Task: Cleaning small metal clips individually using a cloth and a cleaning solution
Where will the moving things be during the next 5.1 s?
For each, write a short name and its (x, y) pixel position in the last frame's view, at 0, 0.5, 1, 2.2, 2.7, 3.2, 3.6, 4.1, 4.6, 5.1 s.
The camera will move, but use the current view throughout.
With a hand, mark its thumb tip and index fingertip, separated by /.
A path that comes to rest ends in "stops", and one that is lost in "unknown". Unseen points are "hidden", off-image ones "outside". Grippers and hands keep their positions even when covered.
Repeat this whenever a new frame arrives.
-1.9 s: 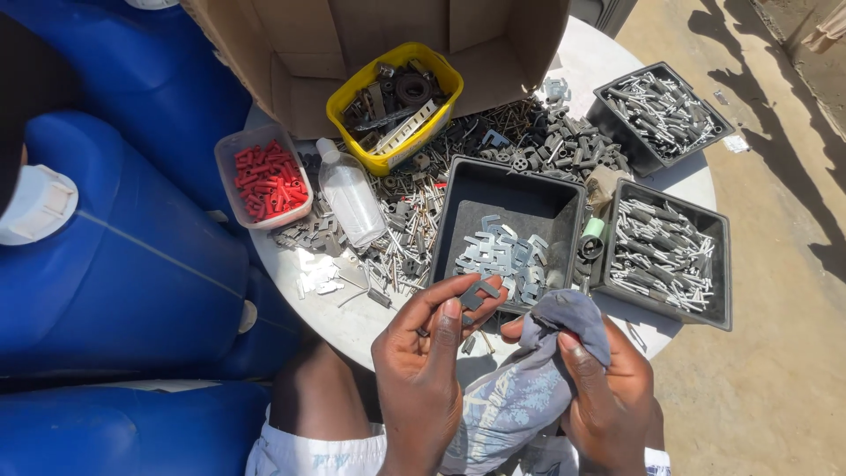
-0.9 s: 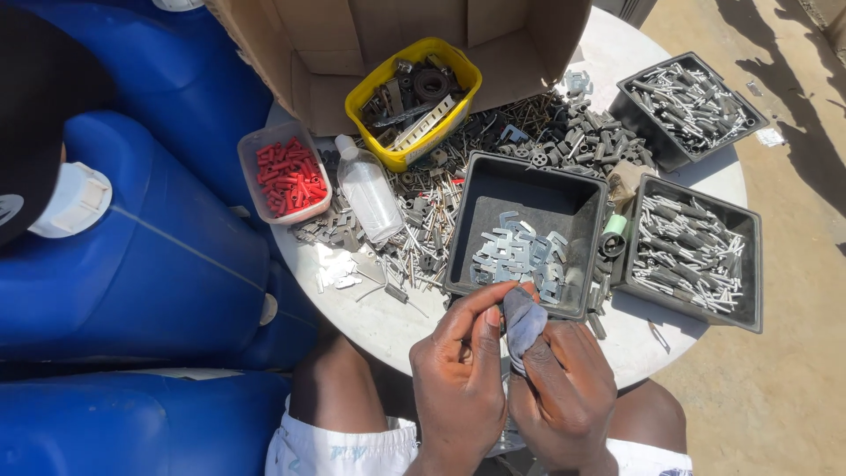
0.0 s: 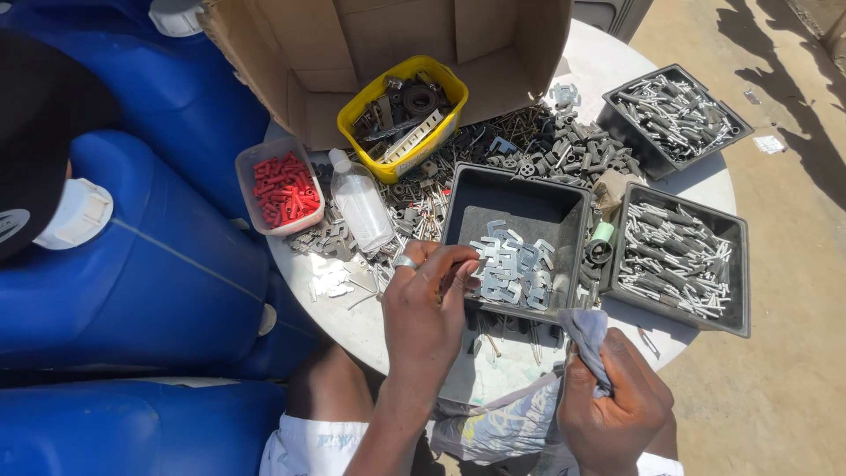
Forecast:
blue-grey printed cloth: (562, 377) (550, 366) (528, 371) (508, 372) (535, 359) (509, 385) (511, 373) (538, 363) (563, 395) (572, 396)
left hand: (466, 261)/(473, 255) (545, 327)/(554, 320) (487, 296)/(489, 310) (502, 308)/(502, 325) (516, 330)/(519, 301) (508, 326)/(508, 327) (505, 320)/(508, 320) (511, 340)/(526, 319) (342, 268)/(330, 263) (339, 256)/(341, 260)
right hand: (584, 348)/(579, 358) (575, 346)/(554, 334) (573, 359)/(554, 336) (539, 372)/(521, 349) (548, 384)/(540, 330) (548, 381)/(522, 340) (559, 377)/(525, 331) (549, 396)/(537, 333) (627, 346)/(627, 351) (620, 346)/(614, 348)

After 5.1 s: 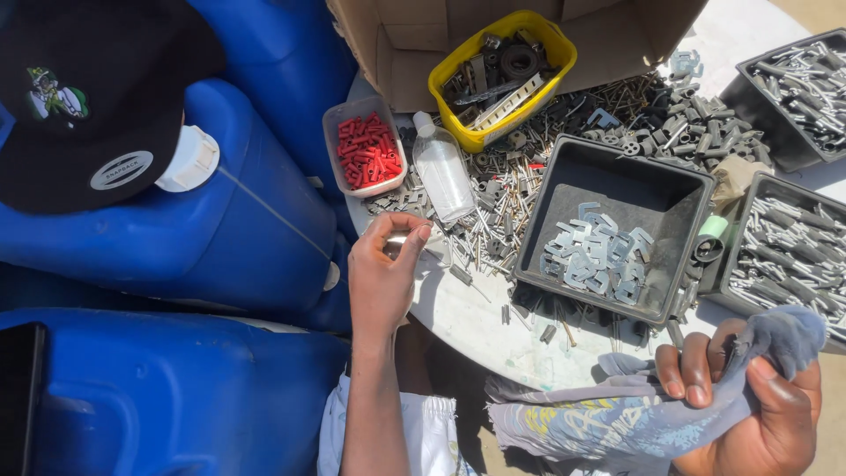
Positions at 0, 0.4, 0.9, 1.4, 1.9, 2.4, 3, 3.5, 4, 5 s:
blue-grey printed cloth: (681, 413) (594, 337) (592, 336) (590, 334) (585, 348) (602, 339) (591, 343) (628, 348) (624, 346) (628, 336)
small flat metal clip: (399, 239) (583, 288) (593, 292) (588, 292) (573, 297) (573, 293) (589, 301) (602, 296) (622, 311) (630, 306)
left hand: (426, 230)/(427, 234) (568, 282)/(593, 272) (575, 296)/(606, 282) (567, 297)/(600, 286) (552, 291)/(586, 282) (550, 288)/(585, 280) (570, 295)/(606, 286) (615, 312)/(599, 259) (615, 317)/(645, 297) (602, 323)/(623, 289)
right hand: (753, 369)/(742, 369) (585, 358)/(579, 352) (582, 350)/(577, 355) (589, 347)/(583, 371) (591, 357)/(580, 375) (598, 357)/(584, 363) (591, 350)/(579, 368) (621, 370)/(611, 344) (618, 373)/(612, 355) (625, 343)/(613, 349)

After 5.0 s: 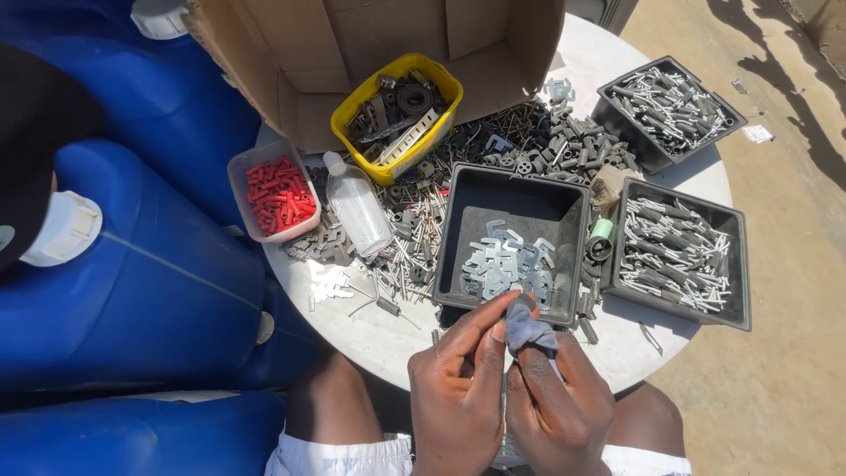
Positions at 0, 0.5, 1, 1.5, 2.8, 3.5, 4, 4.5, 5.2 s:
blue-grey printed cloth: (526, 333) (534, 324) (538, 322) (563, 353) (519, 341) (499, 340) (492, 342) (534, 320) (595, 352)
small flat metal clip: (520, 305) (510, 307) (498, 301) (527, 326) (482, 318) (473, 312) (488, 317) (500, 321) (515, 242)
left hand: (498, 325)/(513, 291) (497, 319)/(507, 291) (485, 317)/(500, 292) (519, 323)/(530, 298) (465, 310)/(480, 303) (459, 317)/(489, 301) (461, 320)/(502, 297) (484, 316)/(505, 299) (490, 259)/(507, 223)
right hand: (524, 340)/(517, 347) (528, 344)/(525, 345) (540, 351)/(541, 338) (545, 349)/(558, 373) (516, 357)/(505, 369) (499, 358)/(492, 370) (496, 356)/(489, 356) (525, 348)/(519, 339) (585, 346)/(601, 323)

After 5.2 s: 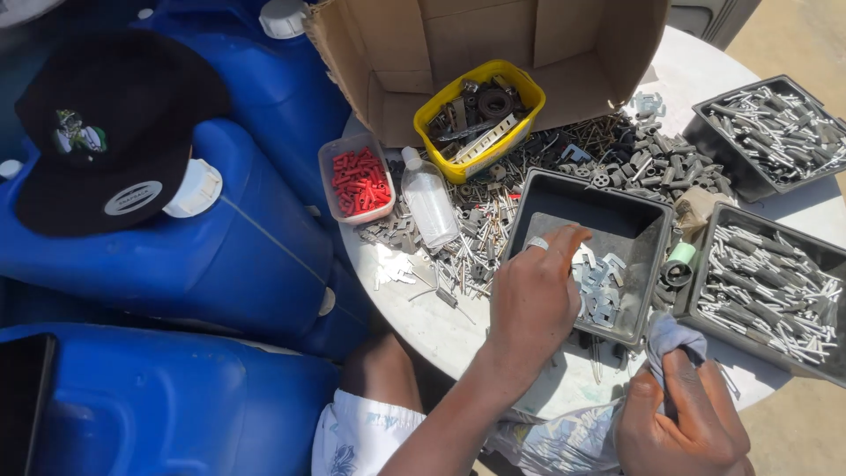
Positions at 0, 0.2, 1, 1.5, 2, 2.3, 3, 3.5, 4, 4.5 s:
blue-grey printed cloth: (654, 377) (655, 378) (644, 374) (646, 374) (563, 348) (582, 326) (576, 331) (573, 338) (560, 334) (530, 351)
small flat metal clip: hidden hidden (398, 258) (403, 245) (570, 300) (568, 298) (553, 307) (544, 308) (562, 298) (532, 299)
left hand: (553, 266)/(576, 233) (417, 263)/(410, 251) (399, 267)/(395, 255) (391, 243)/(394, 242) (540, 309)/(572, 282) (545, 317)/(577, 292) (530, 317)/(559, 293) (524, 315)/(552, 295) (523, 319)/(557, 286) (511, 305)/(539, 286)
right hand: (644, 368)/(664, 349) (661, 351)/(660, 324) (647, 367)/(670, 342) (647, 367)/(665, 344) (561, 367)/(562, 363) (568, 351)/(562, 354) (571, 350)/(564, 350) (568, 360)/(564, 356) (560, 356)/(543, 357) (536, 363)/(524, 356)

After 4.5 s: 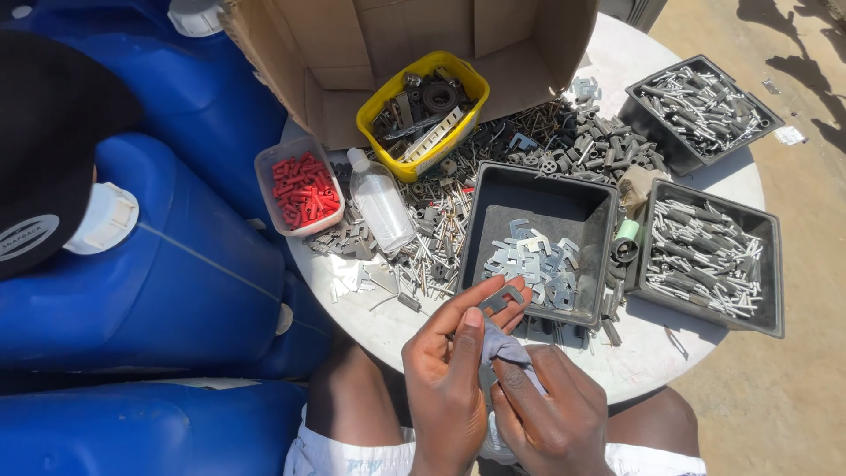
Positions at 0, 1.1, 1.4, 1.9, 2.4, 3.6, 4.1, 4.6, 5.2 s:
blue-grey printed cloth: (504, 352) (566, 341) (531, 328) (531, 341) (529, 342) (520, 332) (531, 331) (530, 341) (510, 335)
small flat metal clip: (501, 300) (539, 318) (530, 303) (526, 308) (523, 309) (515, 307) (509, 311) (501, 312) (508, 308)
left hand: (481, 310)/(507, 285) (530, 330)/(552, 295) (505, 321)/(524, 297) (496, 320)/(519, 293) (493, 327)/(517, 302) (490, 315)/(510, 293) (489, 319)/(505, 296) (482, 314)/(497, 295) (489, 324)/(505, 285)
right hand: (511, 364)/(499, 358) (552, 353)/(562, 363) (536, 357)/(526, 359) (530, 353)/(521, 362) (534, 360)/(527, 376) (519, 350)/(511, 355) (534, 350)/(523, 350) (528, 363)/(525, 365) (513, 356)/(502, 347)

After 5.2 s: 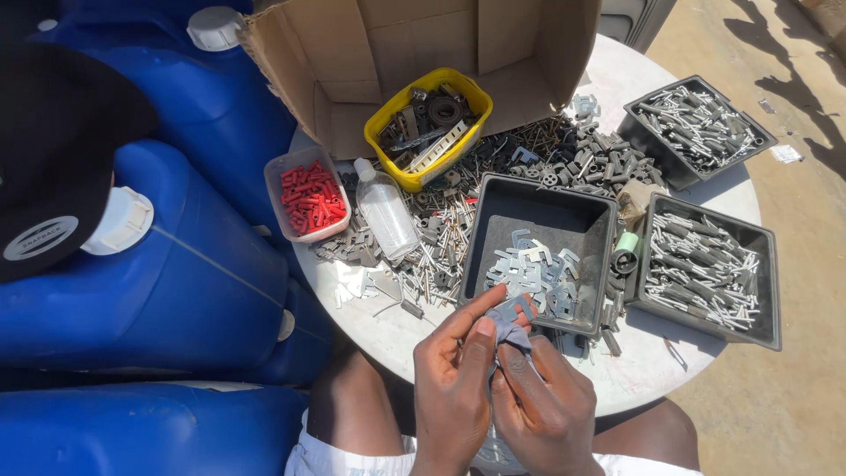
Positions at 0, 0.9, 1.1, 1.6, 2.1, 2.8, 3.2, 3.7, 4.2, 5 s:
blue-grey printed cloth: (512, 338) (600, 375) (586, 373) (586, 363) (584, 371) (542, 348) (556, 342) (531, 349) (536, 319) (525, 348)
small flat metal clip: hidden hidden hidden (363, 276) (365, 274) (537, 302) (551, 308) (532, 311) (533, 292) (521, 305)
left hand: (491, 326)/(507, 290) (433, 261)/(430, 253) (370, 290)/(351, 268) (380, 285)/(370, 261) (375, 276)/(376, 261) (515, 312)/(537, 278) (527, 328)/(554, 291) (514, 330)/(539, 296) (513, 333)/(529, 295) (508, 346)/(530, 293)
right hand: (514, 360)/(503, 350) (612, 355)/(613, 320) (597, 353)/(602, 321) (590, 355)/(596, 321) (596, 357)/(592, 317) (541, 372)/(539, 364) (545, 361)/(535, 361) (535, 359)/(526, 359) (536, 345)/(529, 343) (540, 365)/(523, 366)

